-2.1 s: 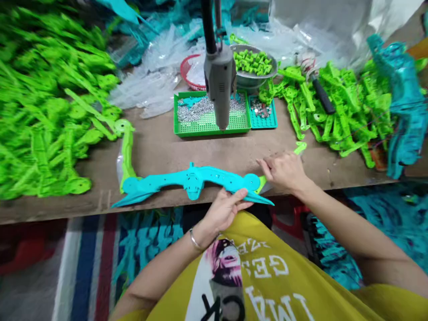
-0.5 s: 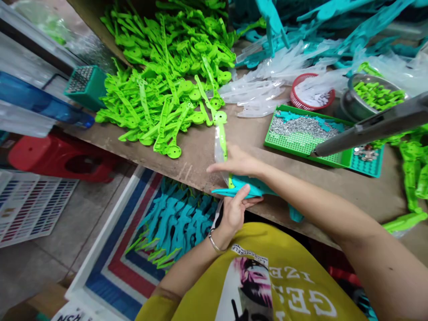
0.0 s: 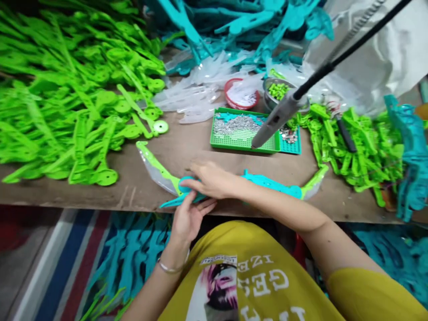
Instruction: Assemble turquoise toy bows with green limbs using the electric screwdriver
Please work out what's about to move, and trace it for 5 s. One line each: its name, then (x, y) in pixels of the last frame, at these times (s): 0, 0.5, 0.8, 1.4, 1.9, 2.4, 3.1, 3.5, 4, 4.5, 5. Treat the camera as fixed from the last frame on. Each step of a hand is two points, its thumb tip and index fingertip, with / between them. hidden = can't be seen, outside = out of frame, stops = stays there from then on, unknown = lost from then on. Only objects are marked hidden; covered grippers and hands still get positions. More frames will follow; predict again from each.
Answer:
turquoise toy bow with green limbs: (234, 185) (244, 184) (257, 178) (267, 181) (256, 176) (247, 188) (244, 189) (245, 189) (246, 187) (249, 186) (250, 186)
left hand: (197, 188)/(204, 187) (258, 194)/(250, 171) (262, 184)/(266, 173) (274, 186)/(271, 177) (252, 180)/(251, 165) (251, 192)/(244, 176) (256, 199)/(249, 182) (255, 197)/(251, 182) (256, 198)/(255, 179) (256, 198)/(252, 180) (256, 198)/(254, 172)
right hand: (182, 183)/(189, 175) (272, 197)/(270, 183) (281, 193)/(281, 186) (281, 190)/(278, 183) (293, 196)/(296, 175) (264, 191)/(264, 184) (274, 145)/(271, 143) (254, 143)/(249, 137) (275, 145)/(271, 145) (278, 189)/(278, 190) (276, 188)/(273, 189)

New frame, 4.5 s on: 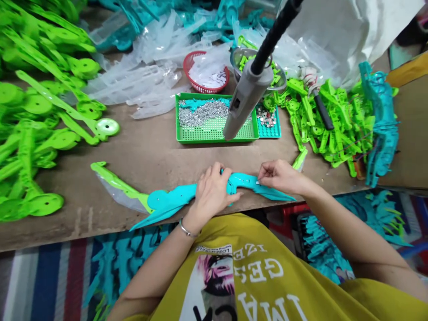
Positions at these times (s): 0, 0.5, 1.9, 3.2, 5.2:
turquoise toy bow with green limbs: (229, 183) (229, 182) (225, 225) (251, 235) (210, 197)
cloth-wrapped hammer with black handle: (318, 102) (318, 102) (341, 200) (274, 200) (310, 91)
left hand: (238, 193)/(232, 175) (238, 193)/(232, 166) (230, 237)/(236, 208) (255, 249)/(268, 221) (208, 207)/(214, 192)
right hand: (258, 181)/(259, 182) (257, 180)/(254, 181) (341, 211)/(333, 202) (280, 216)/(273, 204) (318, 84)/(324, 89)

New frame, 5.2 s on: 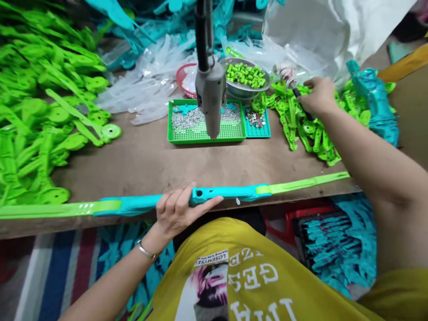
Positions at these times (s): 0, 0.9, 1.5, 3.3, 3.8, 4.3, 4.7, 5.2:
turquoise toy bow with green limbs: (199, 194) (198, 186) (191, 195) hidden hidden hidden hidden hidden
turquoise bow body half shell: hidden hidden hidden hidden hidden outside (340, 145) (282, 176)
left hand: (198, 204)/(203, 189) (205, 198)/(202, 163) (201, 207)/(196, 174) unknown
right hand: (302, 84)/(312, 89) (265, 177)/(262, 175) (254, 197)/(252, 183) (276, 167)/(269, 165) unknown

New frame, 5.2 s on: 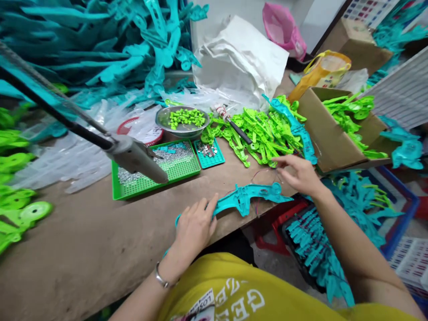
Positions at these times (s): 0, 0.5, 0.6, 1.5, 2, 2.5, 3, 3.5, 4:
turquoise bow body half shell: (241, 198) (221, 205) (219, 208) (179, 226) (163, 219) (168, 217) (168, 216) (173, 216) (172, 217)
thin red and blue wire with connector: (259, 183) (259, 183) (259, 183) (204, 209) (198, 230) (206, 230) (196, 235) stops
left hand: (211, 215)/(218, 196) (190, 228)/(194, 207) (186, 232)/(190, 209) (151, 274)/(159, 251) (137, 267)/(135, 258) (140, 255)/(139, 247) (140, 246)/(142, 229) (145, 244)/(145, 227) (146, 243)/(145, 226)
right hand: (276, 171)/(270, 163) (285, 163)/(277, 153) (271, 174)/(261, 168) (184, 248)/(176, 222) (181, 268)/(172, 279) (201, 262)/(198, 269) (223, 156)/(217, 152) (219, 150)/(216, 150) (219, 150)/(216, 150)

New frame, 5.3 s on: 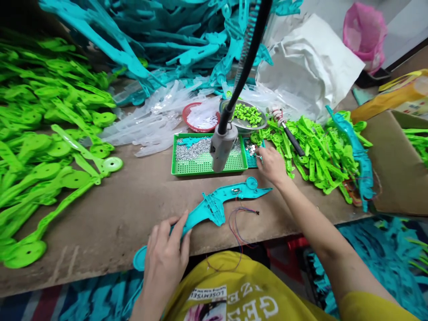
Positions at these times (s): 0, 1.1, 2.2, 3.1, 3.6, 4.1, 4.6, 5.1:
thin red and blue wire with connector: (235, 227) (235, 227) (235, 228) (235, 229) (228, 234) (231, 228) (234, 223) (235, 222)
left hand: (188, 230)/(189, 211) (189, 234)/(191, 212) (191, 225)/(191, 206) (165, 295)/(175, 270) (165, 255)/(166, 242) (175, 246)/(173, 234) (199, 279)/(208, 273) (216, 215)/(218, 200)
right hand: (260, 157)/(256, 155) (236, 191)/(239, 191) (260, 213)/(254, 208) (257, 220)/(258, 214) (256, 219)/(258, 213) (256, 221)/(257, 216) (258, 218)/(260, 213) (249, 194)/(247, 195)

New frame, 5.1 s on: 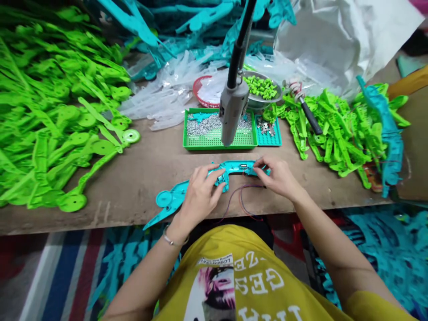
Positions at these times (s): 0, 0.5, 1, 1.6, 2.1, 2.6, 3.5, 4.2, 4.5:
turquoise bow body half shell: (219, 176) (221, 179) (224, 174) (224, 173) (226, 174) (226, 173) (216, 177) (212, 171) (212, 187)
left hand: (223, 184)/(226, 172) (234, 194)/(223, 165) (233, 182)/(235, 166) (231, 181)/(227, 161) (233, 185)/(229, 163) (233, 184)/(230, 164) (226, 179)/(223, 172) (226, 164)/(211, 167) (224, 195)/(216, 197)
right hand: (257, 169)/(255, 169) (250, 167)/(247, 170) (252, 159)/(250, 163) (252, 160)/(249, 163) (254, 163)/(250, 165) (255, 163)/(251, 162) (256, 174)/(257, 165) (259, 172)/(261, 166) (266, 187)/(262, 184)

